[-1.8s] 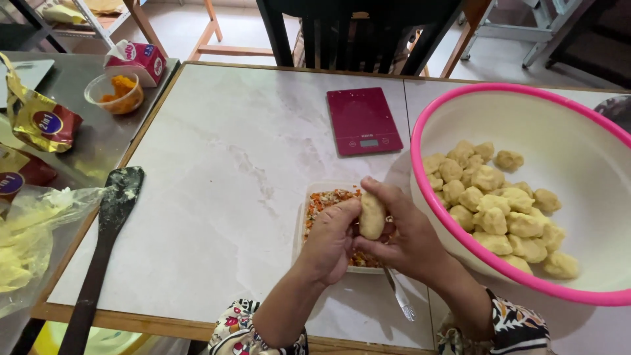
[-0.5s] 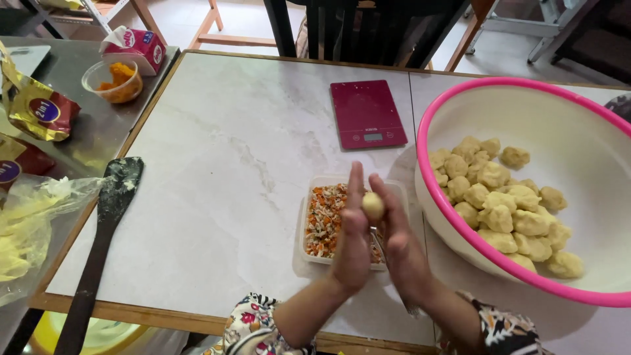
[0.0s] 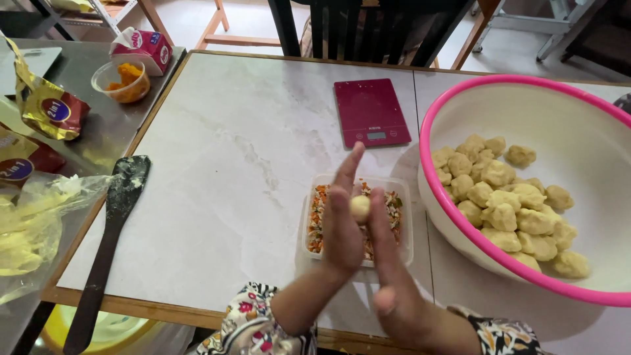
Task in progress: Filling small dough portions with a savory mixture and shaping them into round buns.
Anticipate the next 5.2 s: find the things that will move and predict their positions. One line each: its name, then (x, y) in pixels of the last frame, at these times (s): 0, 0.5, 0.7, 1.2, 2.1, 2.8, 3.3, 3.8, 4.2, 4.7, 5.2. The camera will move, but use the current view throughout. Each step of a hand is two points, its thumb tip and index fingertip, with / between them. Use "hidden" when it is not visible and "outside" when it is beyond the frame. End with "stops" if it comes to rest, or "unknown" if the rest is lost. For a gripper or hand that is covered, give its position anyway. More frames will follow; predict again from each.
pale yellow dough portion: (360, 207) (370, 210) (375, 214) (365, 212) (380, 213) (372, 210) (352, 221) (366, 219) (392, 224) (386, 215) (373, 210)
left hand: (332, 190)/(357, 148) (361, 194)/(384, 195) (357, 195)/(377, 197) (362, 197)/(389, 197) (367, 200)/(386, 198) (370, 202)/(373, 193) (331, 184)/(352, 159) (338, 182)/(360, 147) (389, 225)/(394, 209) (383, 221)/(391, 202) (373, 208)/(361, 200)
right hand: (390, 301)/(378, 203) (364, 257)/(372, 168) (364, 242)/(361, 183) (356, 254)/(363, 173) (366, 237)/(370, 179) (362, 255)/(384, 165) (365, 258)/(358, 195) (385, 284)/(379, 204) (435, 216)/(411, 154) (369, 245)/(375, 182) (373, 229)/(369, 181)

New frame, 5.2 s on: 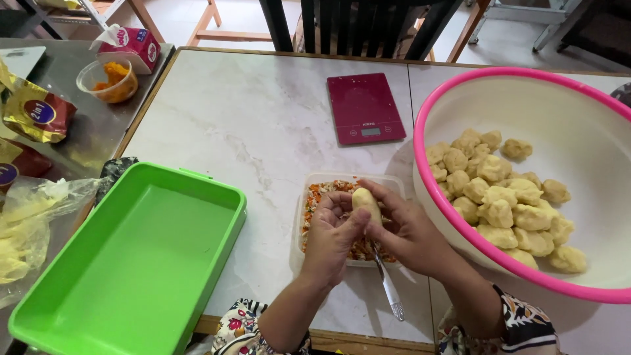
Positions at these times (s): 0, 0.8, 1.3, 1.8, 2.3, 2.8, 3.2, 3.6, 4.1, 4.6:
pale yellow dough portion: (366, 209) (387, 193) (294, 161) (261, 141) (242, 130) (238, 147) stops
pale yellow dough portion: (499, 214) (499, 214) (499, 214) (499, 214) (499, 214) (499, 214) (499, 214) (491, 230) (529, 190) (440, 236)
green plastic tray: (133, 266) (181, 232) (198, 208) (170, 213) (176, 208) (193, 199) stops
clear container of savory filling: (351, 219) (351, 219) (351, 219) (351, 219) (351, 219) (351, 219) (357, 246) (365, 233) (368, 231) (359, 248)
left hand: (365, 207)/(353, 198) (283, 203)/(282, 176) (319, 202)/(313, 197) (305, 214)/(303, 204) (286, 215)/(291, 206) (283, 212)/(295, 198) (326, 214)/(330, 190) (310, 223)/(333, 196) (313, 224)/(339, 206) (329, 207)/(330, 180)
right hand: (366, 228)/(361, 179) (385, 191)/(380, 166) (283, 177)/(280, 151) (239, 166)/(234, 147) (240, 148)/(243, 142) (335, 138)/(341, 132) (522, 199)/(513, 197) (480, 236)/(496, 213) (518, 198)/(510, 191) (401, 248)/(390, 239)

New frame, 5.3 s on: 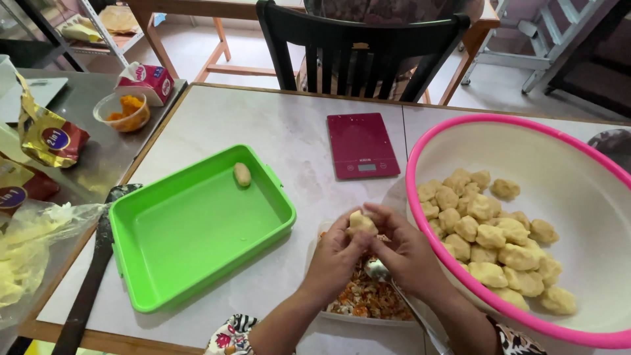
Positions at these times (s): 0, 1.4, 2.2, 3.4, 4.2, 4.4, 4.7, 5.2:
pale yellow dough portion: (362, 225) (344, 249) (359, 246) (349, 224) (345, 231) (338, 234) (342, 233) (322, 224)
left hand: (367, 231)/(364, 209) (334, 219)/(358, 214) (353, 222)/(370, 226) (351, 228)/(354, 207) (339, 223)/(351, 208) (344, 225)/(354, 205) (328, 215)/(351, 206) (325, 211)/(330, 201)
right hand: (364, 238)/(362, 206) (342, 312)/(342, 220) (362, 247)/(367, 230) (405, 276)/(372, 204) (360, 253)/(367, 206) (341, 298)/(347, 216) (349, 299)/(344, 216) (388, 300)/(395, 285)

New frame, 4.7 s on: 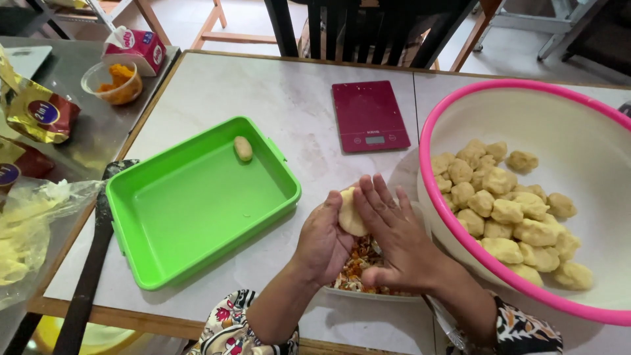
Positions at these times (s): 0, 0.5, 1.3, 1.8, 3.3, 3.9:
pale yellow dough portion: (353, 211) (330, 200) (338, 202) (327, 202) (329, 207) (348, 225)
metal spoon: (428, 303) (422, 283) (433, 252) (417, 279) (423, 271) (452, 259)
left hand: (336, 192)/(361, 182) (333, 188)/(338, 177) (347, 211)/(346, 181) (339, 208)/(334, 180) (336, 209)/(338, 186) (362, 232)/(362, 207)
right hand: (361, 279)/(354, 192) (399, 278)/(407, 263) (444, 267)/(430, 260) (434, 283)/(408, 275) (420, 276)/(414, 262) (466, 286)/(451, 251)

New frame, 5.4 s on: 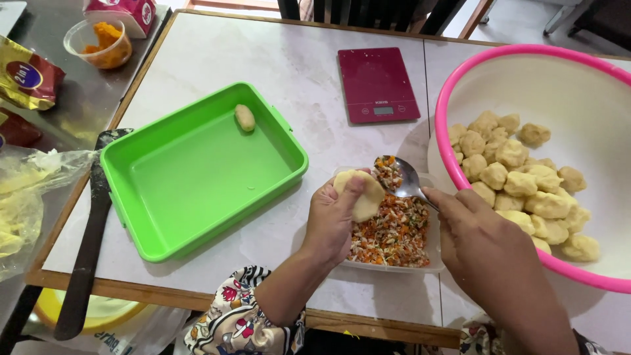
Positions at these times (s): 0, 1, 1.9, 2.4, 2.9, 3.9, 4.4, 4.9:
pale yellow dough portion: (359, 194) (365, 188) (360, 186) (363, 190) (354, 186) (369, 194) (376, 204) (376, 214)
metal spoon: (438, 207) (403, 199) (422, 234) hidden hidden hidden hidden hidden
left hand: (358, 176)/(369, 173) (344, 175)/(366, 166) (348, 173)/(358, 162) (356, 180)/(362, 168) (354, 182)/(357, 168) (362, 184)/(375, 169) (375, 191)/(384, 175) (369, 196)/(383, 178)
right hand: (447, 228)/(427, 191) (416, 232)/(402, 184) (444, 259)/(420, 216) (379, 192)/(378, 168) (364, 202)/(369, 177) (364, 200)/(376, 173) (380, 196)/(381, 183) (385, 196)/(381, 188)

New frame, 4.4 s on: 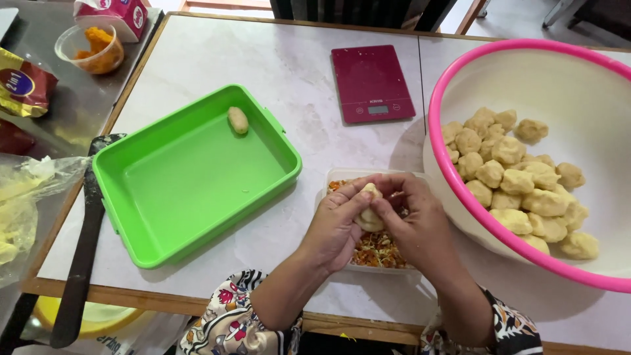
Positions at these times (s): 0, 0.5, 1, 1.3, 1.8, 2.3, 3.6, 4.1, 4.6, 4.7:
pale yellow dough portion: (370, 207) (370, 217) (362, 203) (362, 201) (368, 205) (370, 190) (404, 211) (416, 223) (401, 231) (411, 234)
left hand: (368, 193)/(379, 177) (363, 199)/(378, 180) (355, 194)/(365, 173) (360, 200)/(374, 183) (370, 221)/(385, 189) (375, 200)/(374, 164) (298, 167)/(316, 154) (302, 168)/(317, 157) stops
right hand: (373, 199)/(374, 185) (378, 199)/(374, 191) (361, 239)/(363, 182) (366, 214)/(365, 205) (372, 214)/(374, 202) (382, 199)/(379, 171) (412, 194)/(401, 184) (443, 187)/(416, 214) (403, 206)/(394, 199) (454, 186)/(414, 231)

